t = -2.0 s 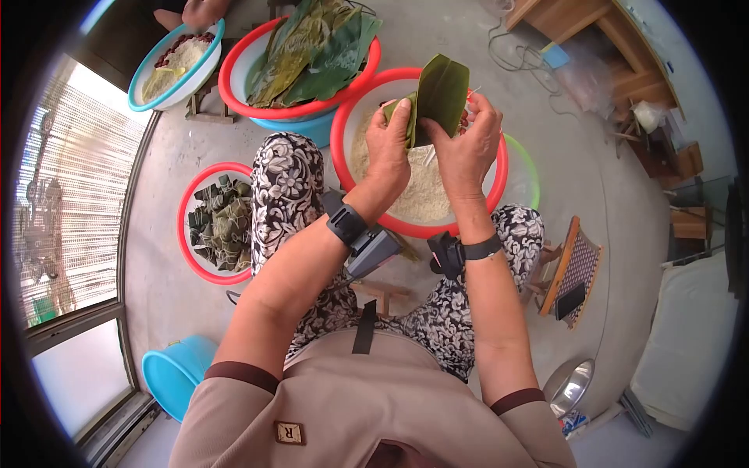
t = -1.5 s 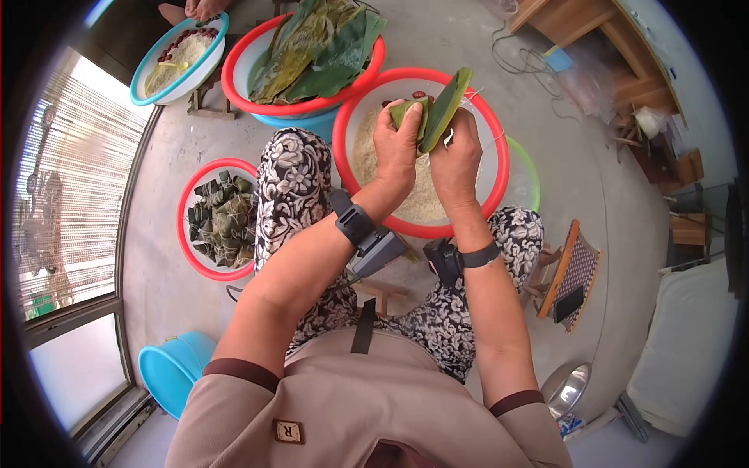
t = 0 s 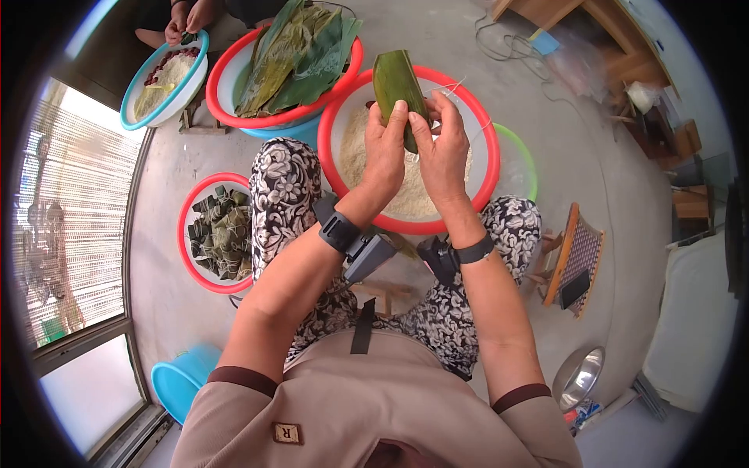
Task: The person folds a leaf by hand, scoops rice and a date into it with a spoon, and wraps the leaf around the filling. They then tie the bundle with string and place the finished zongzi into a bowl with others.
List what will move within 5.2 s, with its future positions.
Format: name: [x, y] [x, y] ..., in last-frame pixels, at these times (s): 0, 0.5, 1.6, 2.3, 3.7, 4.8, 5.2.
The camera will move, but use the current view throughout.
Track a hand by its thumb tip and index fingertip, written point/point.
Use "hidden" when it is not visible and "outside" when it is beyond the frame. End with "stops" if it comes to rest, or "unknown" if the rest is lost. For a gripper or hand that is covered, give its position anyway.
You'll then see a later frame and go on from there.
green leaf-wrapped zongzi: [400, 98] [391, 86] [387, 97] [383, 103] [397, 102] [410, 108] [404, 109]
left hand: [400, 103]/[409, 96] [385, 93]/[399, 88] [381, 101]/[391, 98] [372, 100]/[389, 103] [386, 102]/[401, 105] [400, 114]/[407, 111] [394, 112]/[403, 110]
right hand: [415, 115]/[432, 95] [401, 121]/[420, 94] [389, 138]/[405, 111] [412, 134]/[412, 125] [411, 142]/[416, 123] [415, 147]/[415, 126] [406, 154]/[403, 138]

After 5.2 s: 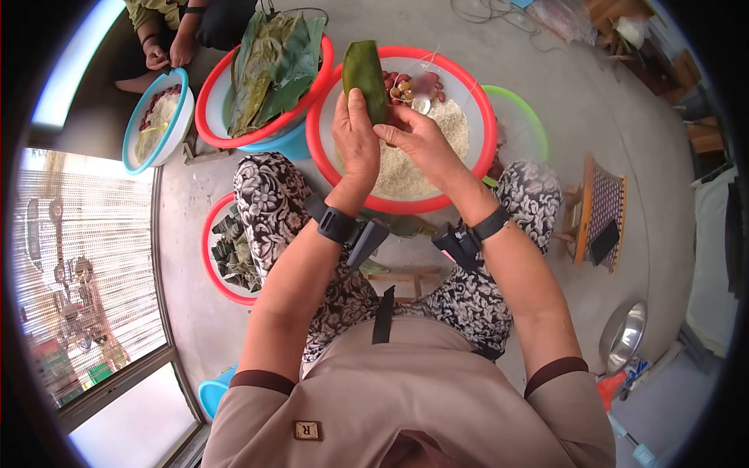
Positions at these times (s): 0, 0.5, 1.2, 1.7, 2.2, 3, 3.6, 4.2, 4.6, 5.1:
green leaf-wrapped zongzi: [365, 84] [397, 92] [415, 103] [416, 106] [420, 106] [420, 108] [395, 109] [402, 127] [388, 123] [388, 120]
left hand: [354, 90]/[368, 86] [387, 102]/[380, 86] [419, 124]/[394, 92] [407, 113]/[389, 98] [409, 112]/[390, 89] [406, 109]/[388, 102] [369, 101]/[385, 114] [381, 107]/[401, 123] [364, 102]/[395, 115] [360, 98]/[394, 108]
right hand: [378, 129]/[374, 114] [406, 108]/[396, 94] [423, 99]/[414, 83] [421, 101]/[415, 88] [427, 96]/[421, 86] [427, 96]/[419, 88] [429, 109]/[410, 89] [425, 116]/[413, 109] [415, 128]/[408, 108] [410, 116]/[410, 109]

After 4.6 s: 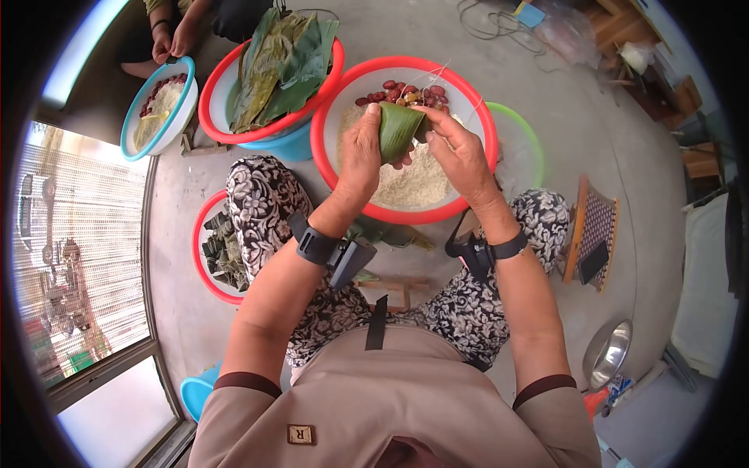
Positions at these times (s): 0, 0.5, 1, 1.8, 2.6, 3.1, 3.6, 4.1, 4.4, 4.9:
green leaf-wrapped zongzi: [397, 129] [397, 126] [391, 121] [390, 119] [387, 126] [370, 120] [365, 119] [354, 116] [371, 125] [377, 130]
white string: [437, 76] [437, 76] [437, 76] [437, 76] [437, 76] [437, 76] [431, 72] [440, 30] [386, 134] [367, 184]
left hand: [372, 104]/[404, 121] [369, 100]/[403, 113] [361, 98]/[395, 111] [360, 98]/[389, 109] [363, 105]/[390, 115] [343, 97]/[377, 110] [336, 97]/[374, 114] [325, 96]/[366, 104] [340, 99]/[379, 112] [355, 105]/[376, 129]
right hand: [425, 137]/[419, 114] [420, 123]/[420, 115] [416, 126]/[409, 114] [410, 127]/[402, 120] [408, 134]/[404, 125] [449, 96]/[447, 92] [441, 82]/[442, 84] [465, 68]/[469, 72] [425, 131]/[431, 129] [434, 162]/[444, 155]

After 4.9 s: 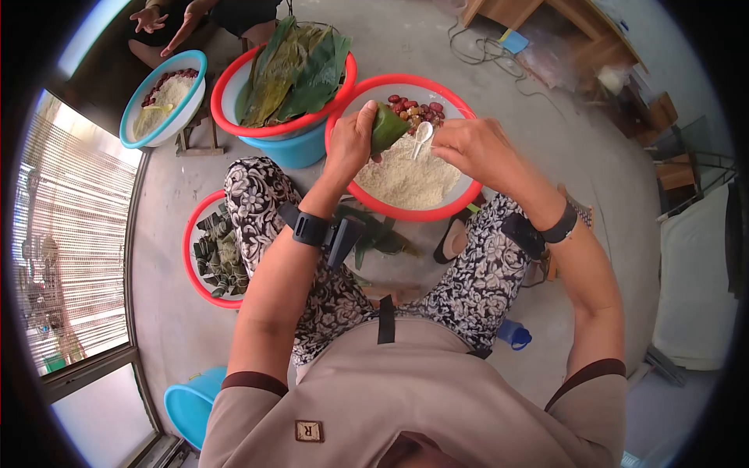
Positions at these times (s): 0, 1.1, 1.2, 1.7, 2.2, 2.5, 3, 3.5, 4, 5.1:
green leaf-wrapped zongzi: [387, 128] [403, 140] [404, 142] [420, 130] [428, 135] [410, 117] [402, 131] [434, 134] [390, 110] [405, 129]
white string: [419, 140] [414, 132] [413, 135] [432, 125] [442, 128] [427, 116] [418, 141] [449, 139] [403, 114] [418, 131]
left hand: [371, 103]/[386, 127] [376, 117]/[397, 136] [375, 117]/[393, 135] [411, 126]/[409, 127] [411, 135]/[416, 123] [389, 119]/[397, 115] [401, 143]/[398, 120] [420, 146]/[418, 127] [375, 118]/[368, 111] [384, 135]/[388, 132]
right hand: [440, 153]/[449, 147] [414, 147]/[406, 139] [416, 151]/[407, 141] [425, 142]/[419, 135] [435, 141]/[427, 134] [434, 151]/[427, 148] [446, 170]/[449, 165] [436, 150]/[430, 159] [438, 191]/[440, 190] [432, 182]/[430, 186]

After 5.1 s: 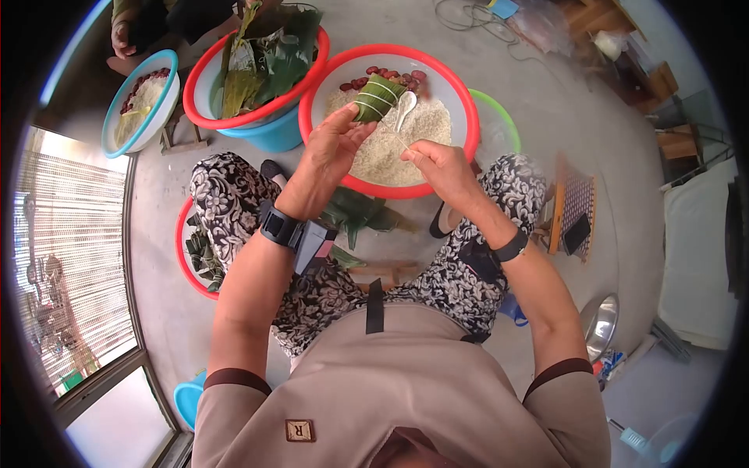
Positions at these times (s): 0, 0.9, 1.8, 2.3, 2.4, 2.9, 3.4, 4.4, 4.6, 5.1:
green leaf-wrapped zongzi: [377, 98] [394, 179] [385, 186] [386, 178] [386, 179] [389, 178] [388, 177] [383, 193] [381, 188] [385, 178]
white string: [378, 102] [392, 155] [375, 157] [384, 163] [384, 163] [384, 162] [385, 163] [379, 163] [378, 163] [386, 170]
left hand: [353, 108]/[359, 104] [400, 187]/[394, 148] [389, 162]/[389, 151] [377, 172]/[377, 165] [375, 171]/[375, 165] [377, 164]/[375, 165] [375, 162]/[384, 138] [388, 184]/[385, 163] [384, 183]/[383, 159] [378, 179]/[381, 164]
right hand: [411, 156]/[410, 160] [395, 157]/[392, 169] [377, 176]/[378, 173] [383, 179]/[387, 181] [381, 174]/[385, 176] [386, 173]/[388, 176] [386, 170]/[386, 173] [385, 175]/[384, 177] [384, 171]/[379, 173] [390, 159]/[387, 166]

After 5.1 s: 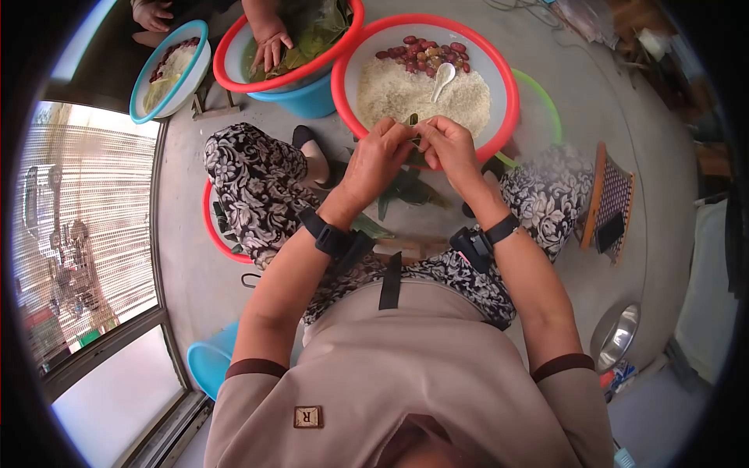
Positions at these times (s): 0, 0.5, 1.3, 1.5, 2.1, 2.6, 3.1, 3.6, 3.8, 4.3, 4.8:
white string: [415, 137] [405, 137] [405, 140] [402, 139] [408, 140] [410, 142] [409, 145] [403, 147] [410, 145] [407, 138] [415, 133]
left hand: [406, 146]/[411, 130] [402, 135]/[401, 145] [400, 132]/[401, 142] [400, 131]/[401, 141] [404, 135]/[404, 142] [399, 146]/[397, 139] [390, 146]/[393, 141] [398, 143]/[394, 140] [402, 141]/[399, 137] [402, 144]/[403, 141] [396, 98]/[397, 85]
right hand: [420, 126]/[417, 133] [415, 136]/[419, 139] [411, 148]/[419, 143] [408, 152]/[416, 147] [417, 145]/[423, 142] [428, 142]/[433, 142] [427, 145]/[431, 144] [411, 140]/[414, 144] [414, 138]/[414, 145] [421, 138]/[422, 137] [424, 133]/[423, 134]

